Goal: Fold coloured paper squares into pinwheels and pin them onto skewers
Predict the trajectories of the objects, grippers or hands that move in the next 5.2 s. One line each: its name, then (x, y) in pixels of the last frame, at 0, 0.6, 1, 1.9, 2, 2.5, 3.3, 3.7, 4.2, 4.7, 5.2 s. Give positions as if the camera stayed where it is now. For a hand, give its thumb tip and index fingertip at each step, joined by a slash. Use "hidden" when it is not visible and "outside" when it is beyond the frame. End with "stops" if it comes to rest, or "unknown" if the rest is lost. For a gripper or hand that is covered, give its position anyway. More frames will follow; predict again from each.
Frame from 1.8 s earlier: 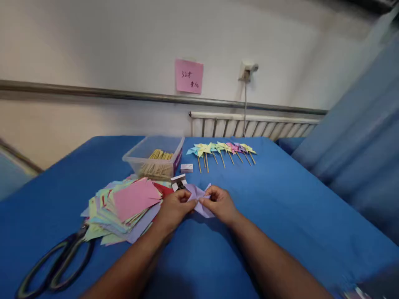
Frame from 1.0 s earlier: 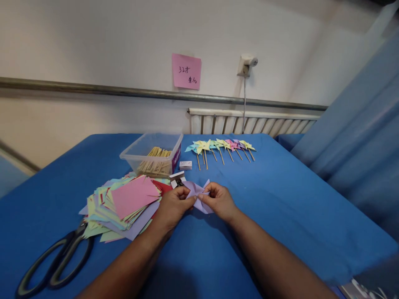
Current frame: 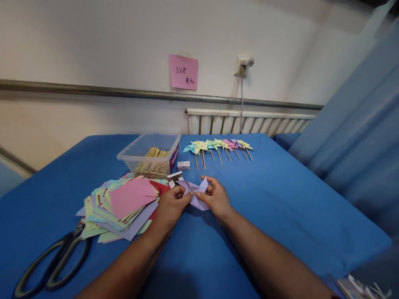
purple paper pinwheel: (195, 194) (185, 186) (183, 183) (188, 187) (188, 187) (189, 186) (192, 186) (192, 186) (193, 186) (195, 187) (197, 189)
small metal pin: hidden (206, 193) hidden hidden hidden (190, 190) (192, 191) (192, 191) (192, 192) hidden hidden
left hand: (195, 192)/(189, 199) (185, 186)/(181, 190) (183, 184)/(179, 187) (189, 187)/(183, 190) (188, 187)/(183, 190) (191, 189)/(187, 191) (193, 191)/(185, 196) (192, 190)/(186, 196) (193, 191)/(188, 195) (194, 193)/(193, 192) (195, 193)/(195, 191)
right hand: (195, 194)/(202, 178) (219, 182)/(220, 183) (209, 194)/(206, 192) (211, 192)/(210, 193) (213, 188)/(212, 189) (194, 189)/(193, 191) (197, 190)/(196, 194) (197, 191)/(196, 194) (197, 191)/(196, 194) (198, 191)/(197, 195) (197, 190)/(204, 180)

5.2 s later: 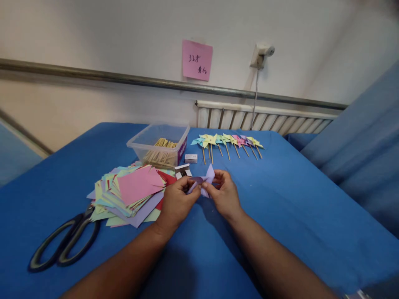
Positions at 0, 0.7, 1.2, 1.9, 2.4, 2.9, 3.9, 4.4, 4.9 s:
purple paper pinwheel: (203, 182) (203, 184) (206, 181) (194, 177) (191, 177) (193, 179) (204, 196) (205, 202) (203, 194)
left hand: (202, 186)/(201, 184) (204, 185)/(199, 187) (203, 184)/(200, 180) (197, 181)/(197, 183) (195, 181)/(193, 177) (197, 183)/(195, 180) (205, 196)/(197, 196) (208, 198)/(200, 199) unknown
right hand: (204, 183)/(210, 173) (203, 185)/(203, 183) (205, 181)/(205, 180) (200, 188)/(197, 187) (198, 194)/(194, 183) (202, 189)/(196, 184) (191, 150)/(184, 147) unknown

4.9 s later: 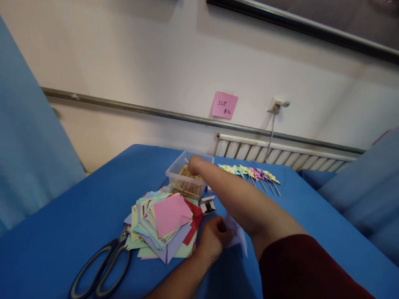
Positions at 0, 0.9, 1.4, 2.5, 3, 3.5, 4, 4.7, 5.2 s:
purple paper pinwheel: (233, 228) (230, 213) stops
wooden skewer: hidden (240, 224) (237, 225) (237, 227) (237, 227) (238, 228) (238, 228) (244, 235) (244, 236)
right hand: (188, 150)/(191, 149) (241, 225)/(235, 224) (238, 225)/(234, 231) (235, 228)/(236, 236) (235, 228)/(237, 235) (235, 229)/(237, 236) (237, 231)/(234, 225) (240, 226)/(230, 217) (240, 226)/(230, 217)

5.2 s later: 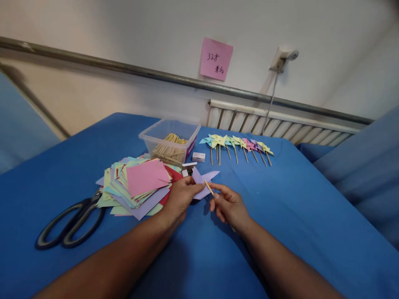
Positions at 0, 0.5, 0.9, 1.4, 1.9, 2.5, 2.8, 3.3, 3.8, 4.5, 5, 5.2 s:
wooden skewer: (217, 202) (216, 201) (216, 200) (214, 197) (213, 195) (213, 194) (215, 193) (214, 193) hidden hidden (211, 193) (211, 193)
right hand: (213, 192)/(207, 185) (211, 193)/(206, 185) (211, 194)/(206, 185) (212, 195)/(206, 187) (213, 197)/(205, 187) (214, 198)/(205, 187) (216, 198)/(207, 189) (218, 198)/(208, 188) (219, 201)/(207, 189) (217, 201)/(207, 190) stops

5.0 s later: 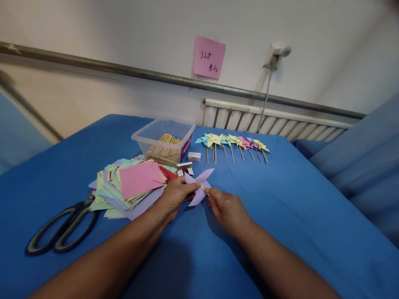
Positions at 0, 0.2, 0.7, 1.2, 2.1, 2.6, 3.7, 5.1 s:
purple paper pinwheel: (199, 184) (200, 184) (200, 183) (203, 175) (203, 180) (203, 181) (193, 175) (190, 173)
wooden skewer: (206, 193) (206, 193) (208, 194) (213, 188) (210, 210) (206, 211) (197, 206) (195, 203)
small metal pin: hidden hidden hidden hidden (202, 180) (202, 180) (193, 175) hidden
left hand: (203, 185)/(199, 186) (203, 185)/(199, 186) (203, 184)/(199, 185) (199, 178)/(203, 179) (201, 180)/(199, 175) (202, 180)/(201, 180) (195, 174)/(195, 169) (192, 174)/(191, 177)
right hand: (211, 199)/(203, 191) (211, 199)/(203, 191) (211, 198)/(207, 197) (214, 191)/(211, 193) (204, 191)/(202, 196) (202, 193)/(199, 204) (191, 205)/(199, 207) (188, 211)/(198, 211)

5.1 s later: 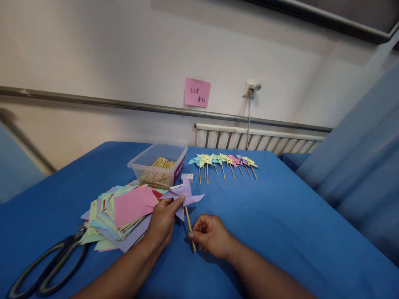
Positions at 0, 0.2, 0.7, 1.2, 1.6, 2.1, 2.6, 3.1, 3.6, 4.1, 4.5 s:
purple paper pinwheel: (185, 196) (183, 194) (187, 198) (195, 204) (194, 204) (186, 197) (216, 171) (222, 160) (224, 158) (218, 158) (218, 159)
wooden skewer: (190, 227) (188, 225) (192, 229) (196, 238) (196, 239) (192, 228) (216, 191) (224, 173) (223, 169) stops
small metal pin: hidden hidden (187, 197) (194, 204) (194, 204) (185, 197) (216, 170) hidden hidden hidden hidden
left hand: (186, 197)/(186, 200) (185, 196)/(184, 201) (189, 198)/(191, 196) (195, 204)/(196, 204) (196, 203)/(197, 204) (187, 196)/(187, 193) (197, 203)/(196, 198) (200, 208)/(198, 205) (202, 209)/(200, 207) stops
right hand: (184, 236)/(194, 234) (184, 239)/(193, 236) (185, 234)/(193, 232) (189, 226)/(195, 228) (188, 226)/(195, 229) (186, 233)/(195, 232) (215, 195)/(216, 202) (225, 174)/(225, 179) (222, 170)/(225, 168) (220, 171)/(220, 175) (221, 171)/(221, 174)

